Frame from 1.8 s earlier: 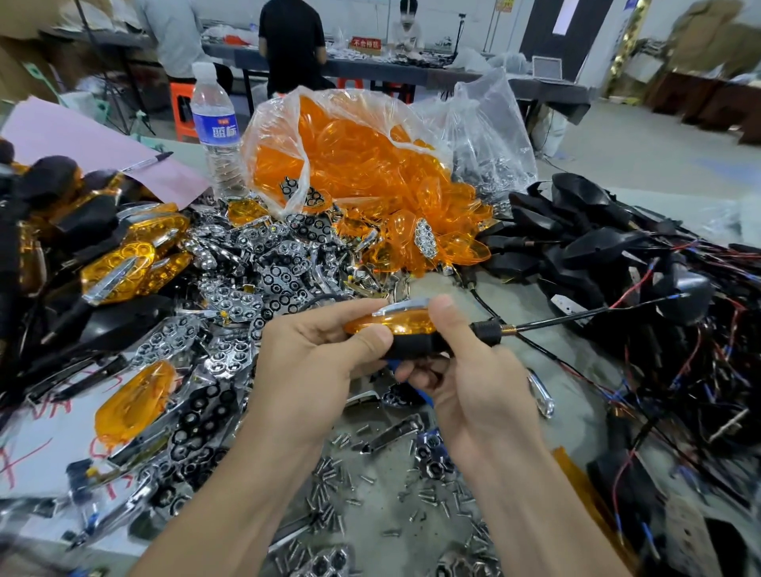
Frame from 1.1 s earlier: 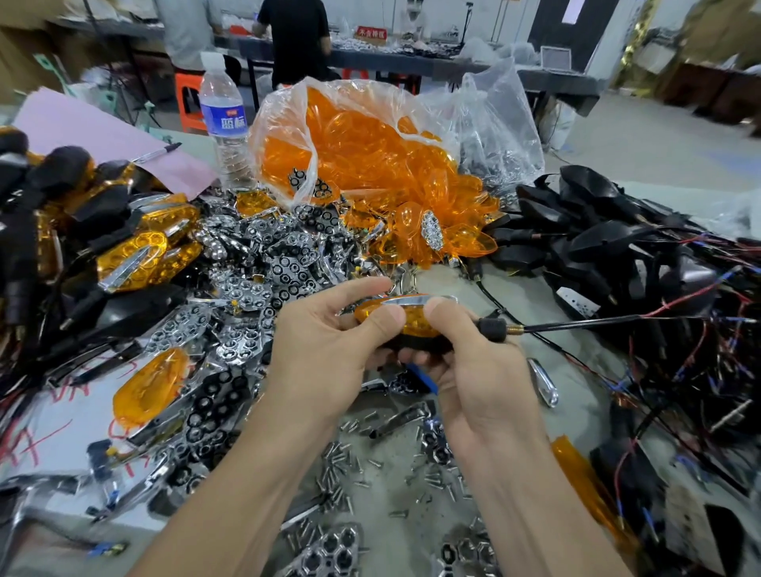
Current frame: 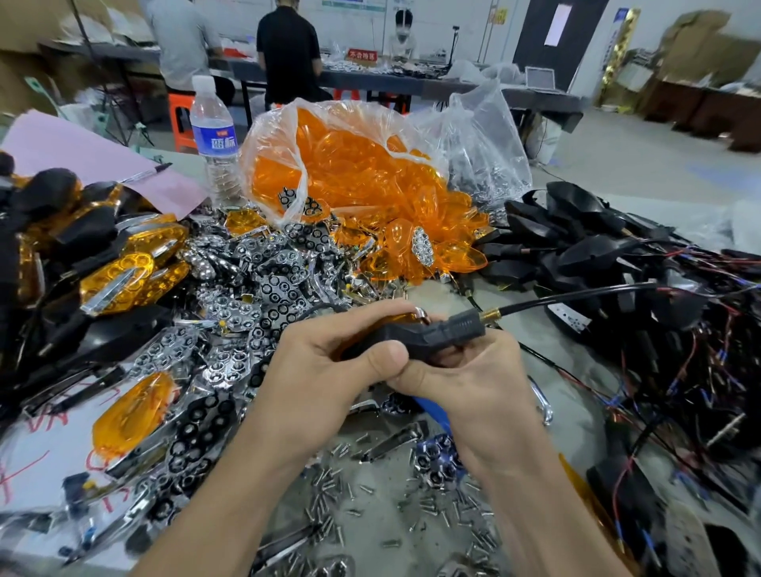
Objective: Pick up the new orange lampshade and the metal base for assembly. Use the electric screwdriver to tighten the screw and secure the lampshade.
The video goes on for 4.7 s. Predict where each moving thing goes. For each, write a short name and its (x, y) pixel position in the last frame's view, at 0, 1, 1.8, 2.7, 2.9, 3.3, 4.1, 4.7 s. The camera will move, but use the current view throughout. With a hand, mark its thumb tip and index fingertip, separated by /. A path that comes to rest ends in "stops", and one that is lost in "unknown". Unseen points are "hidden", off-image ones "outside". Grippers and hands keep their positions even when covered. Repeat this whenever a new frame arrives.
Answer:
black turn signal with orange lens: (402, 337) (291, 298) (327, 313) (337, 325) (335, 323) (344, 337) (355, 352) (333, 341)
small silver screw: hidden (332, 420) (335, 422) (320, 288) (316, 289) (323, 298) hidden hidden
left hand: (400, 348)/(407, 299) (278, 288)/(294, 295) (317, 313)/(333, 307) (311, 293)/(334, 307) (304, 291)/(333, 313) (322, 305)/(340, 314) (346, 337)/(352, 318) (314, 288)/(320, 320)
right hand: (381, 369)/(387, 336) (349, 411)/(337, 418) (351, 410)/(349, 414) (318, 276)/(322, 284) (318, 283)/(322, 294) (312, 289)/(306, 295) (337, 318)/(332, 318) (343, 370)/(333, 352)

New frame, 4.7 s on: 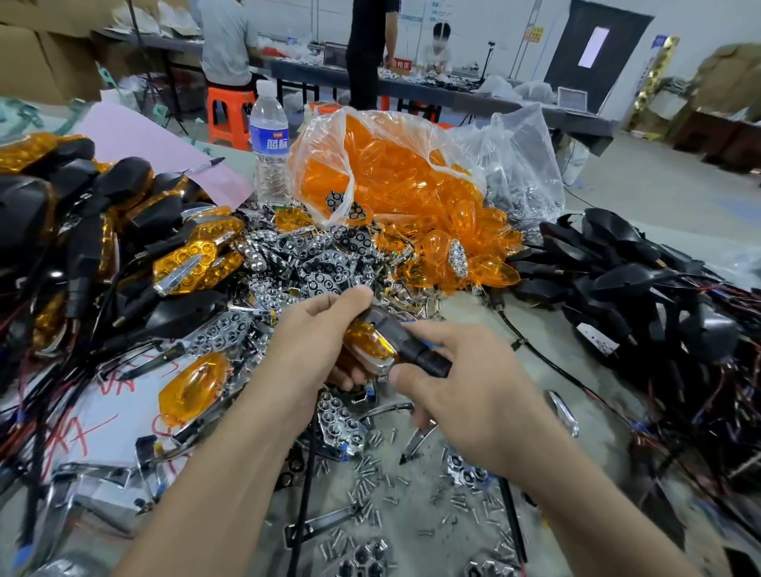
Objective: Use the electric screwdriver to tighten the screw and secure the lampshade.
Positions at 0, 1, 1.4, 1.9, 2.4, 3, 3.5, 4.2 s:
black turn signal with orange lens: (383, 339) (412, 316) (410, 315) (397, 350) (365, 331) (330, 325) (344, 335) (339, 340)
blue electric screwdriver: (495, 420) (495, 420) (495, 420) (495, 420) (457, 385) (653, 254) (569, 332) (567, 318)
left hand: (368, 288)/(367, 319) (401, 302)/(407, 279) (415, 299)/(393, 267) (393, 305)/(401, 295) (395, 369)/(400, 331) (362, 364)/(353, 334) (369, 375)/(359, 359) (361, 377)/(351, 367)
right hand: (393, 366)/(386, 349) (404, 353)/(403, 288) (415, 356)/(431, 279) (384, 397)/(363, 319) (462, 413)/(470, 380) (561, 258)/(611, 233) (522, 323)/(535, 297) (480, 340)/(505, 288)

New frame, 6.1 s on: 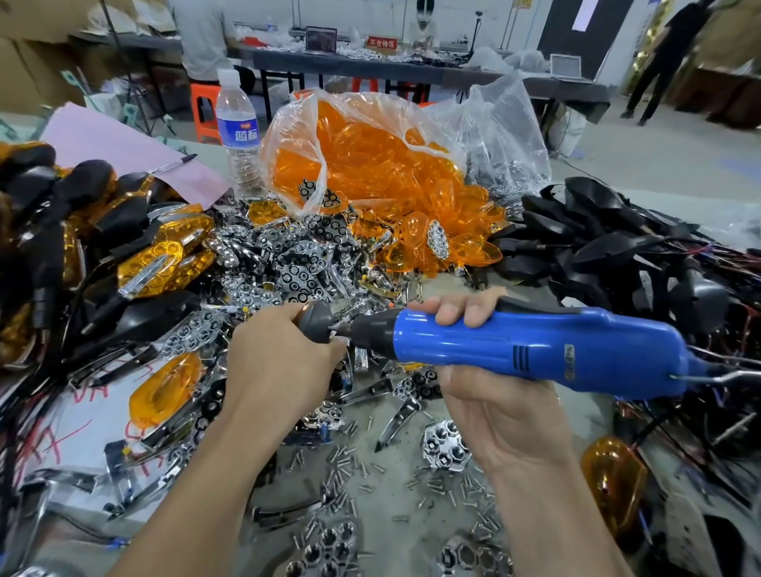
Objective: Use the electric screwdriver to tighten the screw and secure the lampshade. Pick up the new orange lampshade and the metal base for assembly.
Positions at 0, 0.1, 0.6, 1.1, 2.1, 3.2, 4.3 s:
black turn signal with orange lens: (314, 324) (310, 324) (260, 296) (195, 266) (149, 336) stops
blue electric screwdriver: (517, 345) (507, 345) (503, 315) (404, 353) (331, 367) (392, 468) (392, 468)
left hand: (339, 339)/(323, 339) (335, 344)/(319, 341) (251, 249)/(277, 255) (222, 282)/(220, 239) (288, 347)/(307, 314) (316, 342)/(335, 289) (316, 304)/(284, 260)
right hand: (425, 380)/(453, 330) (434, 371)/(459, 305) (431, 328)/(451, 278) (400, 329)/(435, 318) (307, 353)/(308, 317) (413, 289)/(405, 245) (408, 329)/(385, 327)

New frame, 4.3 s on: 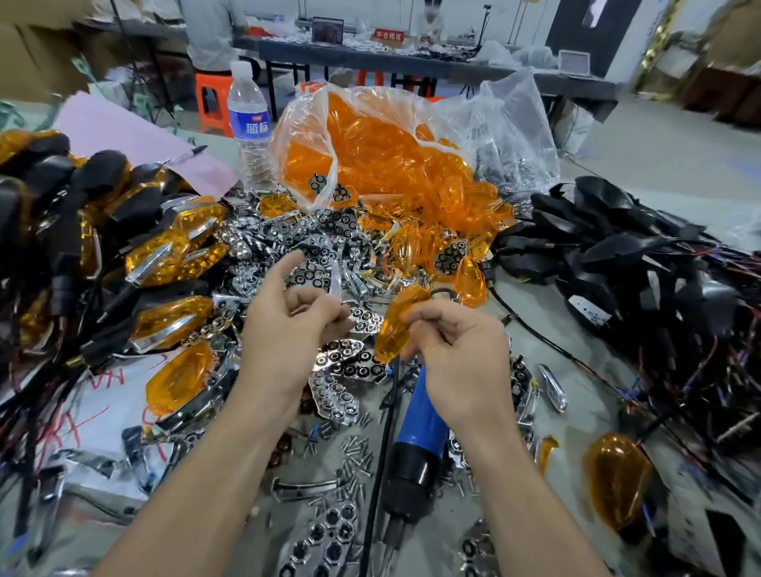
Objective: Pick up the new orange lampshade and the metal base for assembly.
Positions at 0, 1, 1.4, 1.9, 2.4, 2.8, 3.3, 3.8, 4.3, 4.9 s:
orange lampshade: (400, 321) (370, 331) (374, 324) (368, 324) (368, 333) (353, 326) (345, 317) (355, 318) (362, 318) (363, 323)
chrome trim strip: (337, 283) (348, 341) (357, 348) (401, 309) (383, 324) (377, 319) (360, 321) (365, 318) (368, 320) (369, 330)
left hand: (331, 297)/(300, 254) (360, 352)/(376, 307) (356, 378)/(381, 308) (350, 322)/(343, 283) (364, 330)/(350, 278) (367, 322)/(344, 275) (343, 308)/(328, 277) (342, 314)/(342, 290) (346, 317)/(354, 298) (389, 340)/(381, 300)
right hand: (421, 324)/(400, 322) (372, 352)/(347, 326) (372, 361)/(363, 358) (408, 318)/(397, 317) (396, 328)/(386, 337) (372, 337)/(369, 329) (378, 330)/(378, 323) (388, 324)/(377, 313) (392, 327)/(383, 316) (378, 349)/(382, 333)

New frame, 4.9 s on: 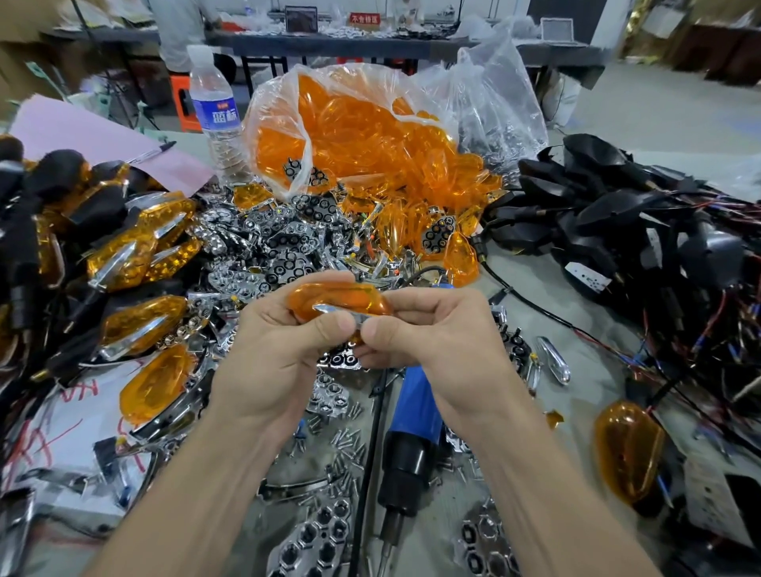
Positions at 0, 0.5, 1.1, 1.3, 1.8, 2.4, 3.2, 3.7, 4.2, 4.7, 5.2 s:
orange lampshade: (338, 306) (350, 302) (360, 329) (365, 316) (369, 318) (385, 324) (401, 300) (370, 292) (369, 296) (374, 296) (383, 311)
chrome trim strip: (345, 313) (370, 297) (387, 294) (387, 291) (389, 285) (391, 277) (374, 302) (349, 296) (350, 298) (354, 307) (355, 313)
left hand: (360, 319)/(355, 279) (369, 321)/(353, 280) (376, 311)/(386, 284) (372, 299)/(385, 294) (381, 289)/(381, 295) (365, 314)/(381, 278) (362, 280)/(373, 269) (355, 302)/(349, 273) (354, 302)/(346, 283) (354, 301)/(339, 256) (368, 315)/(376, 294)
right hand: (359, 334)/(361, 315) (366, 317)/(368, 307) (368, 299)/(355, 296) (374, 295)/(352, 304) (373, 295)/(349, 299) (370, 289)/(373, 310) (362, 313)/(376, 313) (378, 304)/(350, 301) (374, 311)/(351, 299) (368, 323)/(351, 308) (359, 341)/(349, 317)

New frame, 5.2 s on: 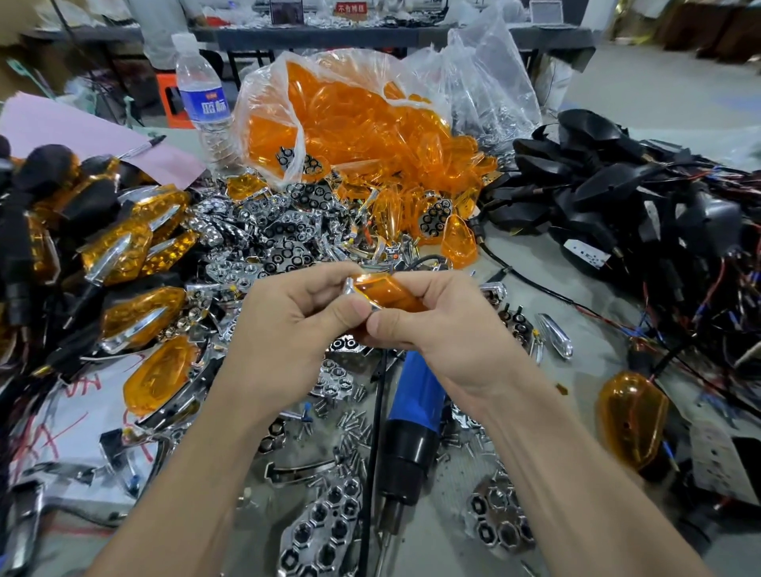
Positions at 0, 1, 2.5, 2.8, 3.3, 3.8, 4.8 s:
orange lampshade: (385, 294) (480, 382) (480, 382) (480, 382) (480, 382) (480, 382) hidden
black lamp housing with LED board and cable: hidden hidden (328, 273) (340, 269) (367, 284) (359, 278) (347, 284)
chrome honeycomb reflector: hidden hidden hidden hidden hidden (477, 311) (363, 268)
left hand: (371, 295)/(379, 274) (505, 352)/(488, 300) (320, 258)/(347, 256) (340, 262)/(354, 253) (369, 280)/(387, 272) (355, 262)/(378, 243) (359, 260)/(375, 228)
right hand: (363, 323)/(352, 299) (558, 296)/(520, 290) (442, 273)/(429, 279) (490, 306)/(462, 276) (516, 272)/(500, 267) (496, 311)/(476, 282) (369, 309)/(367, 253)

